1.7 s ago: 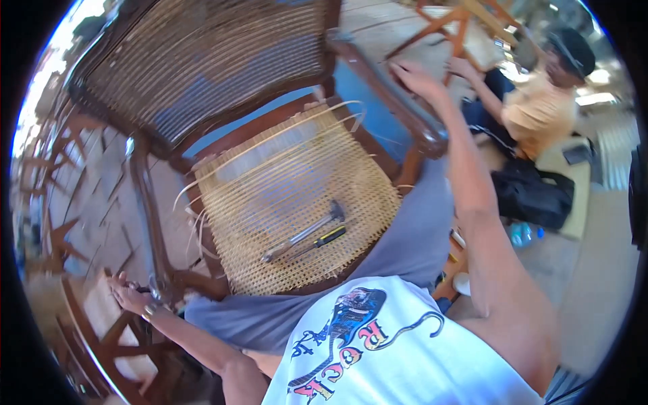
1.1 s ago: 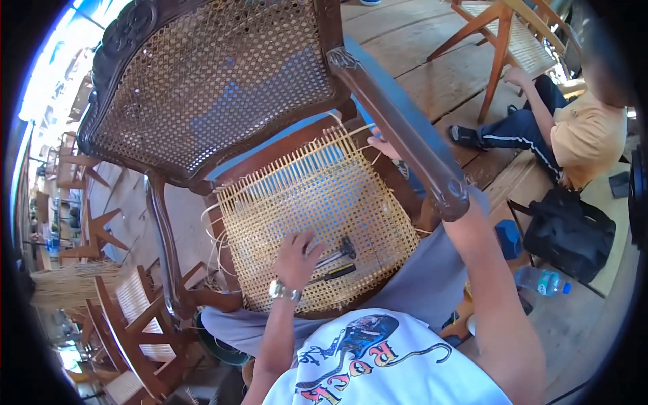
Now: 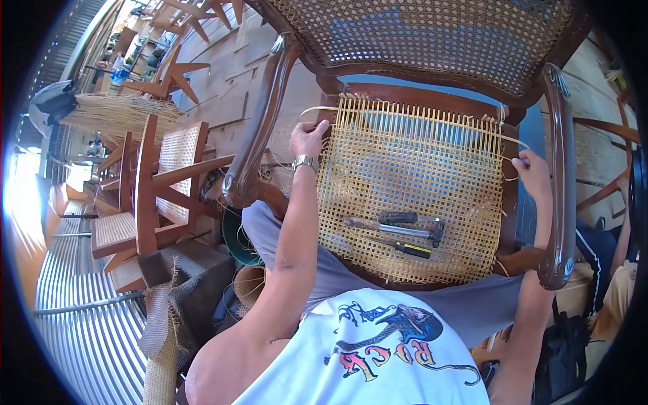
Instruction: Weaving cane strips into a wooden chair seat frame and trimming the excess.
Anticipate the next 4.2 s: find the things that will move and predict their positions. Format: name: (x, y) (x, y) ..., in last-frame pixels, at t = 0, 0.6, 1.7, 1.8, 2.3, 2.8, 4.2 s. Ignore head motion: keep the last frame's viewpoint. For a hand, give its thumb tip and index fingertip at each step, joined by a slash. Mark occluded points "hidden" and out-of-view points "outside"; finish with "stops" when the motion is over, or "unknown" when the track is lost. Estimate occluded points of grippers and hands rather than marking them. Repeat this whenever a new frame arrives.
black-handled knife: (405, 218) (405, 218) (361, 158) (341, 142) (346, 142) (351, 144) (361, 144)
left hand: (327, 123)/(316, 127) (319, 119)/(308, 127) (356, 169)/(353, 162) (338, 150)/(332, 143) (342, 148)/(337, 141) (350, 150)/(345, 143) (358, 153)/(354, 145)

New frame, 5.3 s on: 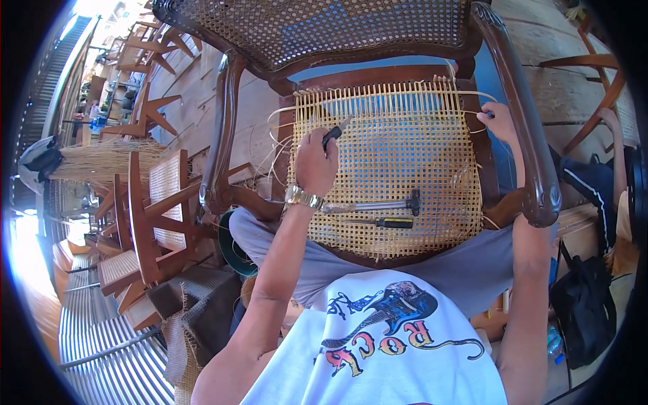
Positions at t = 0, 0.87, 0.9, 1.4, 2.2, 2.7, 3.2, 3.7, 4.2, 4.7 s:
black-handled knife: (335, 132) (337, 129) (337, 129) (342, 127) (402, 201) (349, 104) (325, 105) (347, 118) (344, 116) (359, 101)
long thin cane strip: (383, 117) (384, 118) (384, 118) (383, 117) (357, 118) (361, 122) (347, 125) (356, 123) (362, 121) (369, 120)
left hand: (333, 140)/(326, 132) (333, 137)/(327, 130) (333, 137)/(328, 130) (338, 134)/(332, 128) (389, 220)/(384, 202) (288, 128)/(279, 126) (284, 126)/(276, 126) stops
right hand: (480, 113)/(488, 115) (480, 116)/(486, 115) (481, 115)/(487, 115) (479, 114)/(486, 112) (403, 211)/(405, 188) (354, 115)/(359, 110) (331, 110)/(336, 110) (356, 112)/(361, 112) (355, 106)/(361, 104) (364, 105)/(368, 103)

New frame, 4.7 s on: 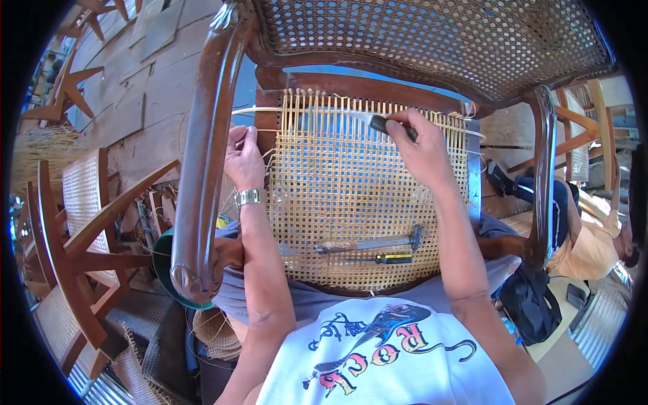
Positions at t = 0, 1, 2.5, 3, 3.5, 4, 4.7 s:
black-handled knife: (379, 123) (373, 163) (417, 168) (406, 164) (391, 165) (416, 169) (420, 208)
left hand: (253, 127)/(247, 128) (248, 126)/(245, 129) (244, 126)/(241, 127) (244, 126)/(242, 128) (239, 128)/(236, 129) (239, 127)/(235, 126) (222, 116)/(214, 124)
right hand: (387, 131)/(386, 127) (381, 175)/(384, 167) (421, 181)/(423, 171) (410, 178)/(412, 170) (401, 180)/(403, 171) (425, 183)/(428, 173) (517, 328)/(499, 310)

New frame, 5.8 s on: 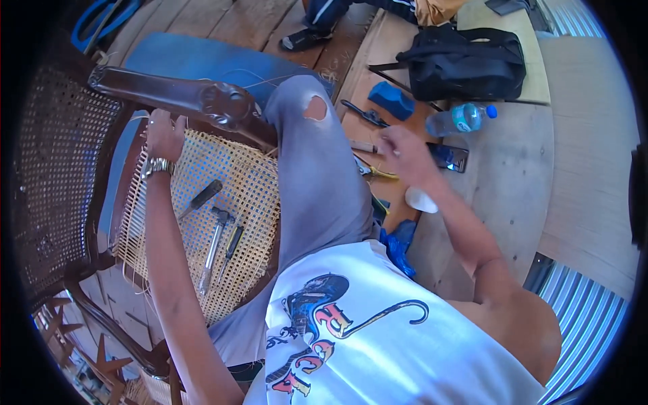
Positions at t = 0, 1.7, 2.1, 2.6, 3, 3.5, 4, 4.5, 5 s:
yellow and green pruning shears: (367, 170) (211, 151) (206, 145) (210, 143) (239, 247) (245, 241) stops
short cane strip piece: hidden hidden hidden hidden (164, 128) (211, 291) (198, 164) (186, 199) (179, 184)
left hand: (179, 117)/(173, 109) (200, 97)/(197, 82) (200, 97)/(197, 83) (206, 98)/(205, 88) (165, 138)/(165, 138) (200, 303)/(199, 304) (200, 173)/(198, 170) (181, 215)/(180, 213) (178, 201)/(177, 201)
right hand: (377, 150)/(378, 141) (195, 150)/(205, 154) (190, 141)/(200, 147) (196, 139)/(204, 143) (252, 248)/(218, 232) (220, 274)/(178, 259) (191, 90)/(178, 97) (171, 154)/(172, 158) (181, 170)/(186, 175)

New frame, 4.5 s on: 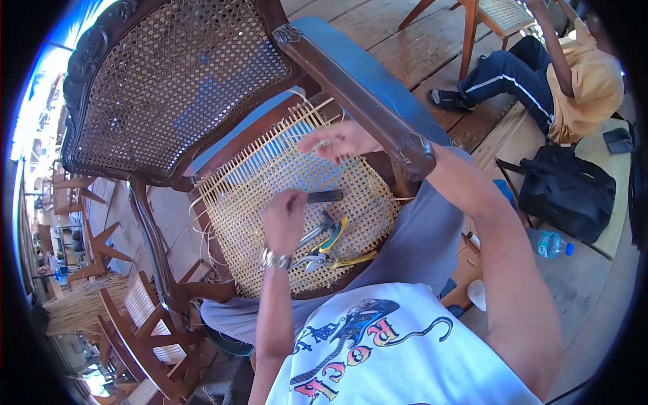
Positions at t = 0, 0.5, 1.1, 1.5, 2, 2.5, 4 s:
short cane strip piece: (307, 188) (312, 174) (323, 168) (330, 165) (307, 150) (304, 141) (297, 143)
left hand: (295, 198)/(294, 196) (303, 187)/(300, 185) (252, 275)/(252, 276) (331, 175)/(327, 174) (264, 175)/(283, 170) (288, 149)/(287, 147) (270, 161)/(277, 158)
right hand: (324, 147)/(319, 149) (325, 166)/(323, 170) (409, 20)/(411, 1) (337, 161)/(328, 159) (322, 150)/(323, 150) (321, 145)/(323, 146) (321, 137)/(328, 139)

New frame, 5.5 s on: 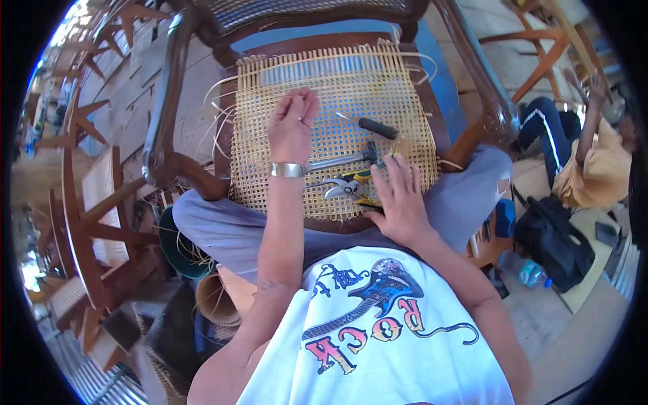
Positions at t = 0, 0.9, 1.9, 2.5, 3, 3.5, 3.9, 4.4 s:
yellow and green pruning shears: (356, 188) (309, 120) (300, 110) (348, 205) (358, 198) stops
short cane strip piece: (317, 93) (245, 78) (254, 79) (254, 104) (322, 113) (407, 76) (377, 74) (374, 73)
left hand: (295, 97)/(295, 90) (268, 108)/(268, 108) (274, 110)/(274, 105) (236, 114)/(234, 114) (310, 110)/(303, 110) (408, 90)/(411, 84) (359, 60)/(349, 55) (356, 93)/(348, 87)
right hand: (375, 210)/(382, 168) (304, 148)/(299, 114) (292, 136)/(287, 107) (361, 220)/(338, 188) (541, 155)/(537, 151) (421, 67)/(413, 64) (404, 76)/(404, 77) (390, 67)/(386, 68)

